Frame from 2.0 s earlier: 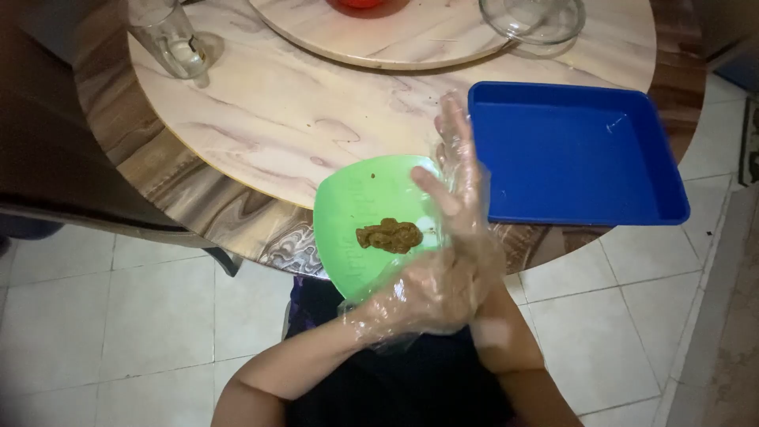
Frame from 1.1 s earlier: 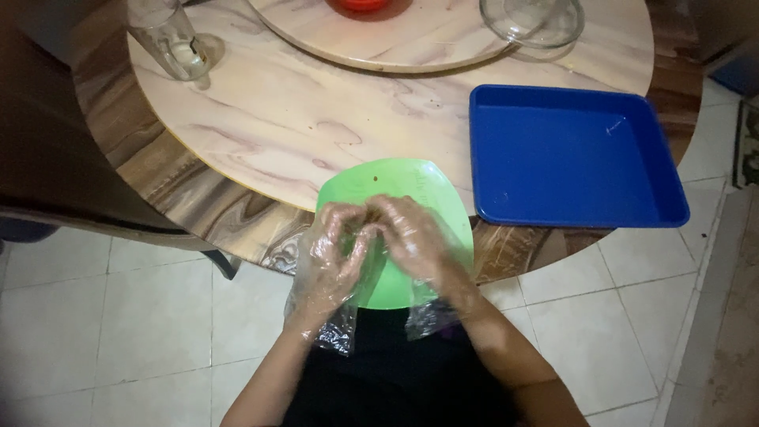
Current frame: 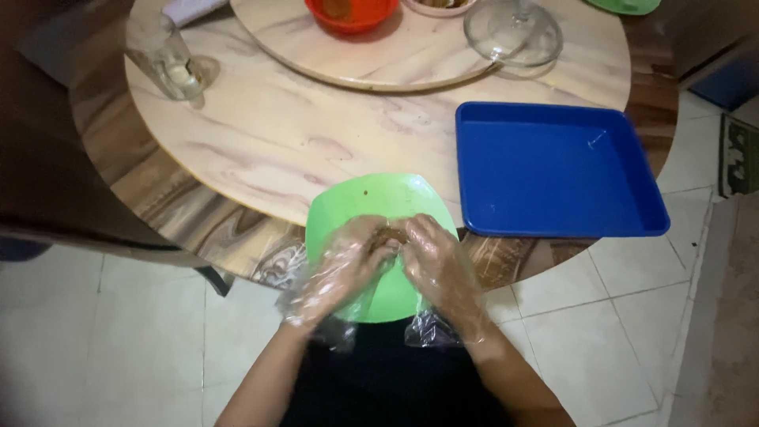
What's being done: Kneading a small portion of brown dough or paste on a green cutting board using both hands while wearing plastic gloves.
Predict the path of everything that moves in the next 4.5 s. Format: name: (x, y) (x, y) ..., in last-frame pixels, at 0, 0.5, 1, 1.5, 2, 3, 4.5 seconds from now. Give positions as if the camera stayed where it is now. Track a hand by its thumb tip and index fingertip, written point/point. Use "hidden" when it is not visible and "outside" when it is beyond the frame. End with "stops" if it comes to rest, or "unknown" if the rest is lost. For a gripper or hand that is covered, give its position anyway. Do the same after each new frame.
left hand: (402, 250)/(397, 234) (370, 256)/(375, 237) (368, 253)/(375, 232) (382, 253)/(390, 222) (383, 250)/(386, 243) (377, 247)/(379, 242) (365, 248)/(376, 220)
right hand: (403, 243)/(388, 231) (395, 262)/(384, 239) (386, 241)/(371, 217) (415, 256)/(382, 224) (410, 240)/(395, 228) (389, 247)/(388, 215) (408, 203)/(434, 165)

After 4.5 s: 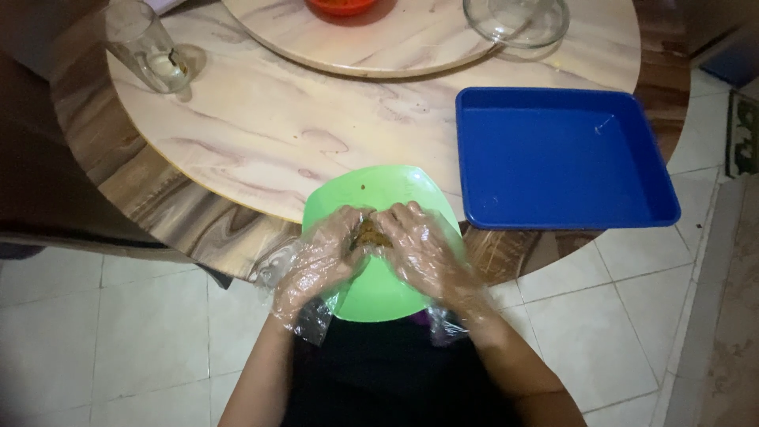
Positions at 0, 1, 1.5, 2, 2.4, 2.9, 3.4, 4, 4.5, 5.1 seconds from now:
left hand: (364, 248)/(375, 218) (376, 251)/(379, 234) (372, 238)/(385, 229) (355, 251)/(368, 221) (377, 261)/(371, 222) (363, 263)/(363, 230) (369, 255)/(365, 240) (363, 251)/(368, 248) (357, 266)/(346, 253) (361, 249)/(358, 252)
right hand: (407, 206)/(434, 163) (413, 243)/(399, 237) (417, 239)/(399, 231) (405, 243)/(387, 233) (444, 249)/(449, 229) (453, 233)/(460, 201) (476, 249)/(483, 238) (377, 256)/(380, 245) (373, 238)/(385, 240) (378, 255)/(372, 232)

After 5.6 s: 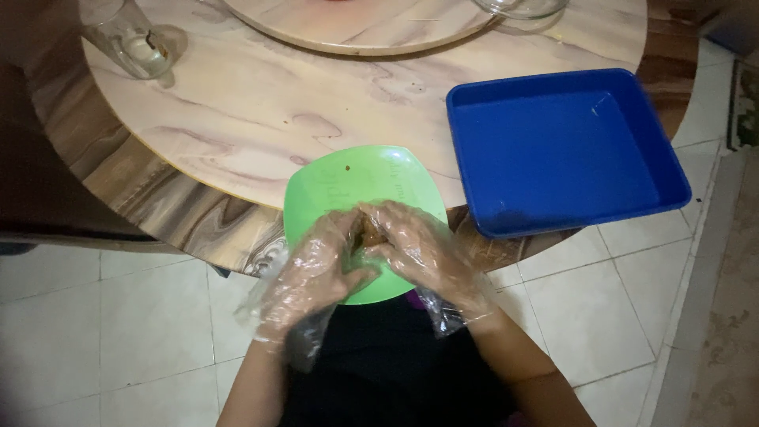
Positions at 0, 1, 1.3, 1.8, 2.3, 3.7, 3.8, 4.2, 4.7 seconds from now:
left hand: (383, 274)/(373, 222) (366, 252)/(357, 242) (364, 251)/(357, 244) (365, 249)/(356, 244) (366, 250)/(360, 244) (358, 242)/(360, 234) (360, 245)/(361, 232) (362, 246)/(360, 225) (362, 243)/(360, 234)
right hand: (365, 253)/(353, 206) (390, 237)/(374, 229) (394, 238)/(371, 224) (393, 233)/(370, 219) (388, 231)/(371, 217) (384, 225)/(370, 222) (382, 230)/(369, 223) (370, 244)/(367, 205) (364, 229)/(360, 213)

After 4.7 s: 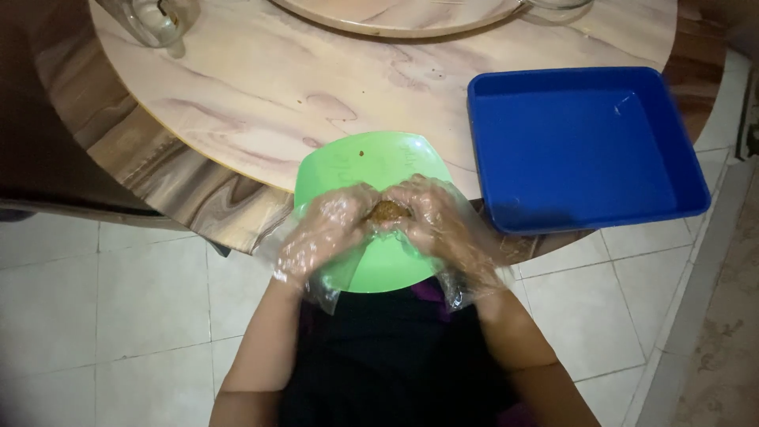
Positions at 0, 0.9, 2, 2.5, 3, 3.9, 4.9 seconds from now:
lump of brown dough: (387, 213) (367, 196) (375, 216) (373, 199) (369, 208) (380, 208) (357, 214)
left hand: (373, 229)/(372, 220) (358, 198)/(354, 175) (376, 230)/(366, 237) (373, 211)/(354, 206) (392, 228)/(368, 185) (363, 222)/(361, 194) (347, 199)/(345, 197)
right hand: (378, 215)/(374, 199) (380, 215)/(378, 185) (373, 210)/(378, 218) (391, 218)/(389, 184) (378, 228)/(362, 177) (379, 232)/(369, 192) (360, 197)/(356, 192)

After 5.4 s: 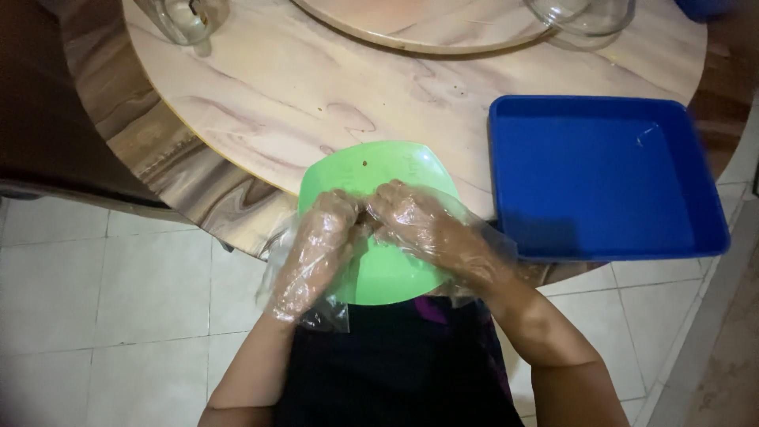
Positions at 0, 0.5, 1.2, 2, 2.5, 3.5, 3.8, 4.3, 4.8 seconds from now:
lump of brown dough: (366, 218) (365, 223) (369, 223) (373, 227) (377, 230) (367, 224) (379, 222) (388, 226) (364, 223)
left hand: (349, 229)/(346, 241) (365, 230)/(365, 221) (354, 229)/(369, 218) (384, 277)/(354, 226) (375, 249)/(365, 233) (362, 256)/(362, 211) (385, 250)/(375, 223) (371, 230)/(375, 218) (353, 256)/(364, 212)
right hand: (371, 200)/(363, 203) (364, 216)/(371, 217) (364, 227)/(367, 217) (393, 260)/(379, 206) (370, 250)/(366, 211) (386, 210)/(370, 183) (382, 227)/(373, 216) (394, 228)/(395, 229) (376, 241)/(371, 203)

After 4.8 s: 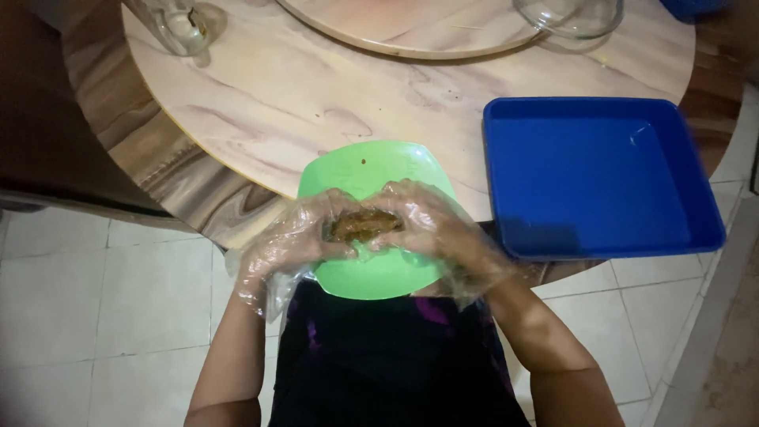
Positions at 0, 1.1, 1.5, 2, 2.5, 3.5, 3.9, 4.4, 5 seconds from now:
lump of brown dough: (363, 224) (368, 218) (380, 226) (378, 226) (368, 226) (382, 218) (382, 216) (375, 220) (370, 225)
left hand: (353, 257)/(362, 213) (356, 229)/(360, 213) (374, 246)/(370, 216) (374, 235)/(379, 217) (355, 255)/(374, 214) (359, 238)/(356, 218) (367, 231)/(363, 220) (394, 248)/(370, 225) (366, 256)/(358, 212)
right hand: (375, 242)/(369, 204) (375, 230)/(374, 204) (392, 248)/(378, 207) (383, 232)/(390, 225) (381, 237)/(388, 215) (396, 225)/(403, 201) (394, 245)/(397, 212) (387, 234)/(388, 216) (386, 243)/(379, 201)

